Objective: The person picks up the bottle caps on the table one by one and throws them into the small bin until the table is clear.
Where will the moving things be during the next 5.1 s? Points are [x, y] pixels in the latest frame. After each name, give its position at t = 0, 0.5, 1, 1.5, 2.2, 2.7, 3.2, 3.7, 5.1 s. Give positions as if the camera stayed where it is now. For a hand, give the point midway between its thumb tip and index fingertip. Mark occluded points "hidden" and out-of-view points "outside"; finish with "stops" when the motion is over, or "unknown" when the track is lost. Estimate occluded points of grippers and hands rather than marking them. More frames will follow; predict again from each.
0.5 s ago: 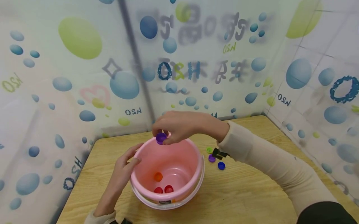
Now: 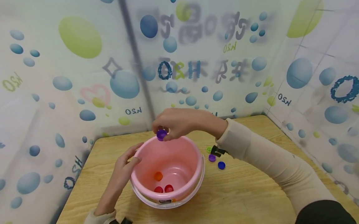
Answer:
purple bottle cap: [162, 135] [162, 135] [162, 135] [173, 160] hidden hidden hidden hidden hidden
right hand: [157, 139] [158, 139] [158, 139] [159, 139] [161, 140] [167, 137] [180, 133] [195, 136] [214, 153]

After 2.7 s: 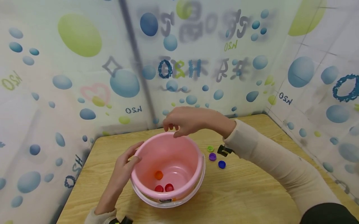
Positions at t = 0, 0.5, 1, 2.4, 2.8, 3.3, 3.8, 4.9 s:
right hand: [168, 136] [181, 132] [196, 136] [215, 152] [218, 154] [218, 157] [218, 158] [218, 161]

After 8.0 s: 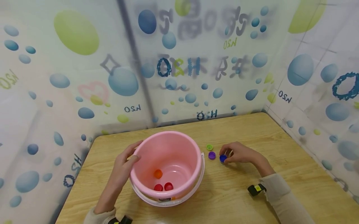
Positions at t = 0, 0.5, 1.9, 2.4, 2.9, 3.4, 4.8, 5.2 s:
blue bottle cap: [223, 159] [223, 156] [222, 152] [220, 150] [219, 148] [218, 146] [215, 139] [213, 137]
right hand: [219, 159] [219, 157] [217, 153] [216, 152] [215, 150] [214, 147] [210, 141] [208, 139]

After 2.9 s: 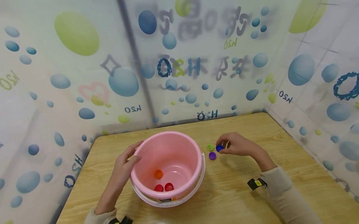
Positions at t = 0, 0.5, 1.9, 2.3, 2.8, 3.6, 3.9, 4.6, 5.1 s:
blue bottle cap: [219, 148] [218, 146] [215, 139] [214, 138] [210, 135] [205, 132] [202, 131] [193, 130] [183, 132]
right hand: [216, 150] [214, 147] [211, 141] [209, 140] [205, 137] [201, 135] [197, 134] [187, 134] [178, 136]

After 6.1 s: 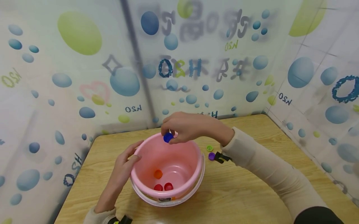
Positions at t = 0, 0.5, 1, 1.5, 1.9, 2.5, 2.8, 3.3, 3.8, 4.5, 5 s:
blue bottle cap: [168, 138] [164, 139] [163, 138] [163, 137] [163, 138] [163, 137] [179, 182] stops
right hand: [163, 142] [159, 144] [157, 143] [157, 141] [157, 142] [158, 141] [159, 142] [160, 141] [164, 141] [174, 138] [183, 135]

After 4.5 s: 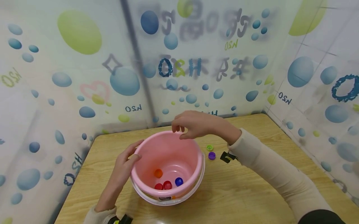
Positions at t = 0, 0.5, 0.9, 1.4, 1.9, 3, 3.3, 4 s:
right hand: [174, 137] [183, 134] [190, 133] [199, 136] [203, 141] [206, 150] [206, 152] [208, 154]

